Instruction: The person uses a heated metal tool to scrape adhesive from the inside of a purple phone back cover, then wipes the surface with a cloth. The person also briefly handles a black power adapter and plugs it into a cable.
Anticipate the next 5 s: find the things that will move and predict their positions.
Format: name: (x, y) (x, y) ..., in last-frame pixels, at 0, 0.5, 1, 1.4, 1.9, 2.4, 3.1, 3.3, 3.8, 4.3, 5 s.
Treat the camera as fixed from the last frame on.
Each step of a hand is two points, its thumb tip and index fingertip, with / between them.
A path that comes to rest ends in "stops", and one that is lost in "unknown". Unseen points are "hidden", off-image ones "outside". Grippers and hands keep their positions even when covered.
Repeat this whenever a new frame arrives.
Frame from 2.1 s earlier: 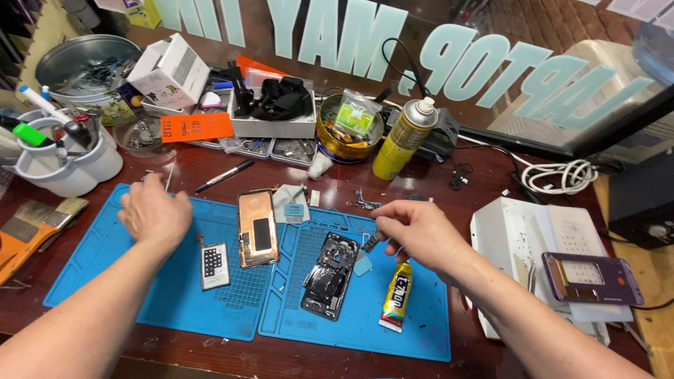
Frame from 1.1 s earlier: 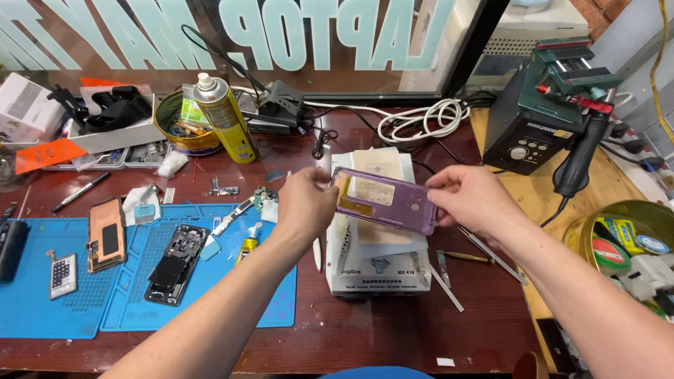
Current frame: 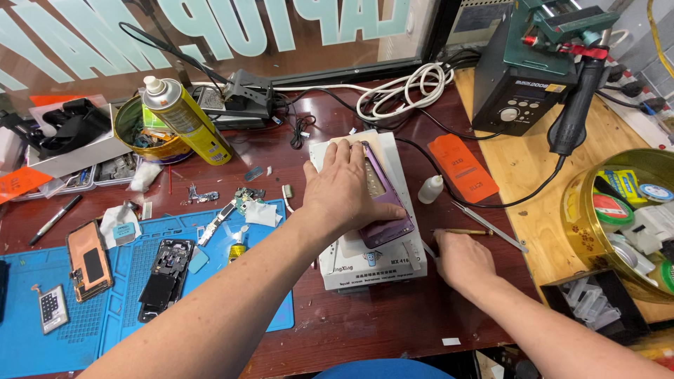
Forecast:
thin metal scraper blade: (431, 253) (429, 241) (438, 213) (447, 184) (400, 180) (386, 181) (387, 178) (387, 177) (390, 179) (387, 177) (385, 174)
left hand: (402, 224)/(357, 145) (396, 215)/(350, 149) (394, 218)/(347, 157) (391, 221)/(351, 164) (393, 219)/(353, 160) (393, 222)/(353, 162) (392, 219)/(355, 160) (392, 218)/(353, 155) stops
right hand: (442, 259)/(439, 247) (443, 251)/(438, 247) (442, 251)/(442, 243) (445, 193)/(449, 188) (399, 185)/(396, 175) (392, 188)/(392, 186) (390, 185)/(390, 181) (392, 185)/(391, 180) (392, 184)/(392, 179) (389, 181)/(391, 177) (386, 178)/(387, 174)

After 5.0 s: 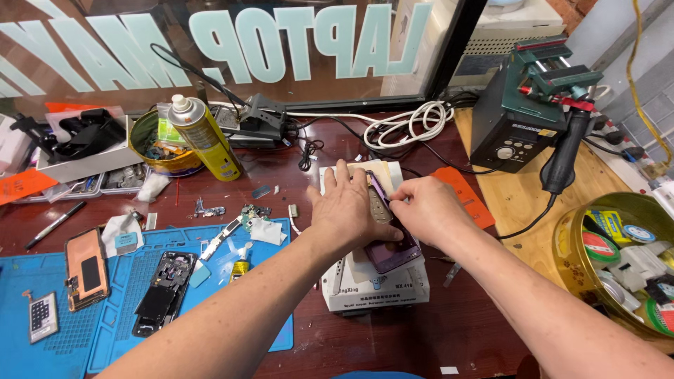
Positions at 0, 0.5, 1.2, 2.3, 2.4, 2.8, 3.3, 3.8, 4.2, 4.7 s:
purple phone back cover: (385, 223) (383, 224) (380, 223) (383, 223) (382, 222) (383, 223) (386, 223) (374, 230) stops
thin metal scraper blade: (389, 200) (381, 192) (376, 185) (374, 177) (370, 174) (370, 176) (403, 165) (392, 175) (359, 170) (323, 185)
left hand: (396, 246)/(356, 177) (395, 248)/(357, 174) (397, 247)/(359, 175) (398, 246)/(360, 173) (398, 245)/(360, 173) (399, 246)/(359, 175) (398, 244)/(355, 175) (375, 170)/(368, 162) (246, 193)/(239, 201) (266, 275)/(263, 277)
right hand: (390, 203)/(390, 200) (387, 197)/(387, 193) (385, 190)/(384, 187) (381, 183)/(383, 179) (379, 181)/(380, 175) (375, 179)/(375, 175) (405, 177)/(406, 164) (395, 188)/(395, 175) (365, 184)/(365, 169) (326, 197)/(326, 182)

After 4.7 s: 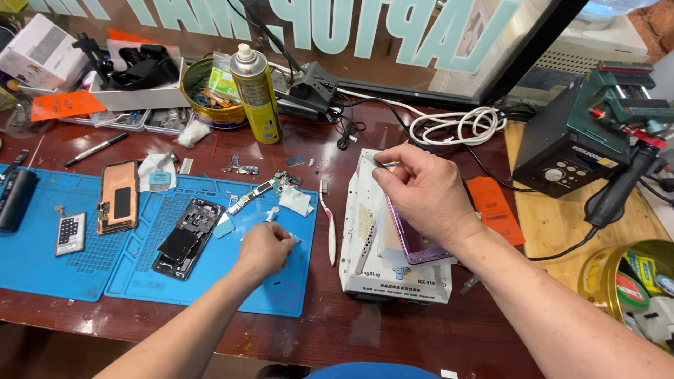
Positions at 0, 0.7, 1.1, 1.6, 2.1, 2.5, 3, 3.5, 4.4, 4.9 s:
purple phone back cover: (414, 230) (414, 230) (414, 230) (428, 218) (426, 215) (423, 214) (424, 213) (427, 211) (421, 219) (419, 209)
thin metal scraper blade: (378, 163) (462, 180) (461, 228) (449, 235) (430, 192) (418, 168) (414, 168) (420, 167) (411, 166) (440, 196)
left hand: (292, 242)/(288, 243) (288, 246)/(287, 239) (326, 221)/(311, 179) (433, 253)/(398, 166) (432, 253)/(394, 160) (429, 252)/(391, 169) (431, 251)/(391, 166) (432, 250)/(394, 167) (431, 249)/(393, 168) (431, 246)/(410, 165)
right hand: (380, 175)/(381, 161) (465, 193)/(466, 186) (464, 238)/(458, 226) (452, 245)/(450, 234) (436, 199)/(435, 193) (428, 175)/(426, 166) (423, 172)/(421, 167) (425, 172)/(425, 167) (421, 169)/(420, 164) (434, 202)/(446, 192)

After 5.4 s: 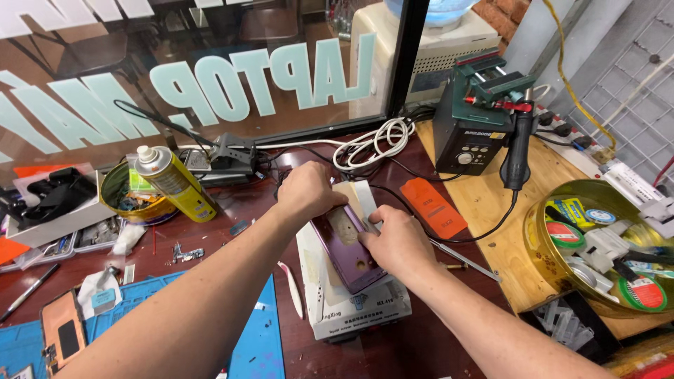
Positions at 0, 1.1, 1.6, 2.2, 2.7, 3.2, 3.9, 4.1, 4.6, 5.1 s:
purple phone back cover: (348, 242) (352, 248) (350, 242) (350, 242) (345, 238) (347, 239) (328, 237) (323, 234) (341, 255) (346, 242)
thin metal scraper blade: (371, 225) (371, 227) (371, 227) (374, 228) (376, 223) (371, 229) (359, 237) (382, 219) (380, 238) (374, 236)
left hand: (344, 202)/(328, 192) (334, 210)/(336, 199) (324, 175)/(323, 182) (255, 296)/(254, 303) (277, 281)/(281, 272) (334, 250)/(326, 250) (342, 219)/(337, 238) (344, 244)/(308, 225) (360, 284)/(324, 239) (368, 260)/(334, 240)
right hand: (362, 236)/(374, 222) (362, 237)/(373, 225) (363, 237)/(377, 223) (363, 235)/(375, 222) (368, 234)/(377, 221) (366, 244)/(371, 227) (346, 250)/(344, 228) (384, 227)/(380, 219) (386, 248)/(385, 234) (377, 238)/(375, 234)

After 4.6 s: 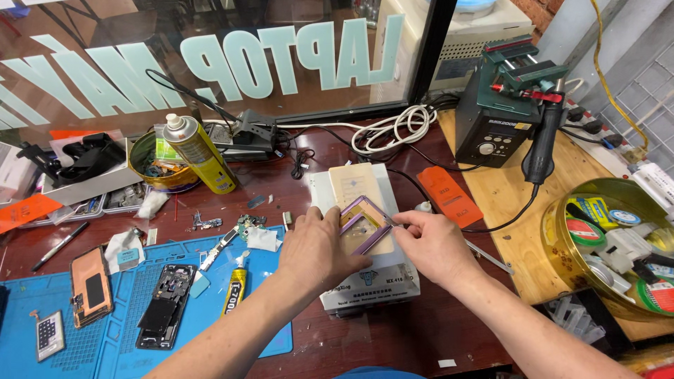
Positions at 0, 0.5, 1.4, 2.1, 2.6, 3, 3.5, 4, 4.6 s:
purple phone back cover: (353, 234) (358, 222) (365, 220) (361, 219) (359, 216) stops
thin metal scraper blade: (392, 221) (386, 218) (389, 222) (383, 218) (371, 207) (372, 206) (375, 207) (358, 199) (374, 207)
left hand: (369, 263)/(337, 218) (379, 241)/(346, 220) stops
right hand: (398, 231)/(397, 218) (390, 220)/(388, 217) (398, 223)/(394, 225) (386, 217)/(384, 218) (383, 212)/(381, 213) (380, 211)/(380, 212) (374, 206)/(373, 209) (370, 202)/(369, 205) (380, 211)/(380, 213)

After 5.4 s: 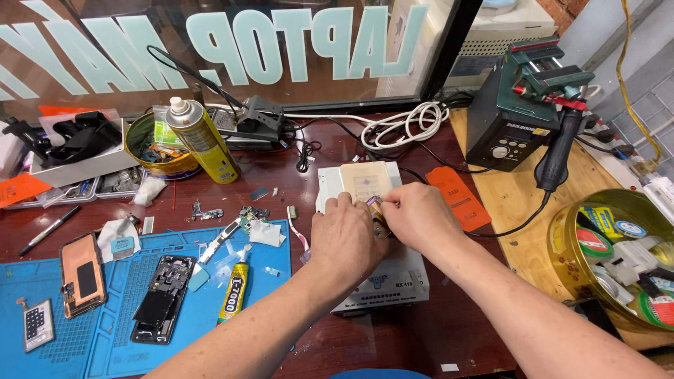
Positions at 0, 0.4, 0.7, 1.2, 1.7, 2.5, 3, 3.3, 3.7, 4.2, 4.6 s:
purple phone back cover: (376, 218) (377, 218) (378, 222) (347, 256) (336, 262) (335, 248) (338, 248) (348, 238) (378, 216) (373, 219) (373, 219)
thin metal scraper blade: (379, 202) (380, 201) (394, 201) (384, 214) (369, 208) (384, 209) (385, 211) (394, 190) (390, 160) (295, 185) (158, 246)
green phone circuit board: (233, 226) (233, 226) (233, 226) (233, 226) (233, 226) (233, 226) (233, 226) (233, 226) (233, 226) (233, 226) (213, 236)
left hand: (386, 245)/(357, 221) (390, 246)/(358, 221) (395, 250)/(360, 217) (369, 194)/(368, 202) (353, 187)/(356, 202) (263, 268)/(263, 270) (304, 248)/(307, 253) (320, 243)/(322, 245) (357, 238)/(351, 235) (295, 191)/(305, 200) (169, 250)/(174, 247)
right hand: (389, 207)/(387, 214) (384, 203)/(382, 199) (402, 209)/(401, 200) (381, 220)/(377, 207) (363, 214)/(367, 199) (367, 225)/(379, 211) (366, 224)/(377, 213) (377, 203)/(379, 195) (379, 176)/(382, 169) (313, 191)/(303, 177) (253, 228)/(261, 216)

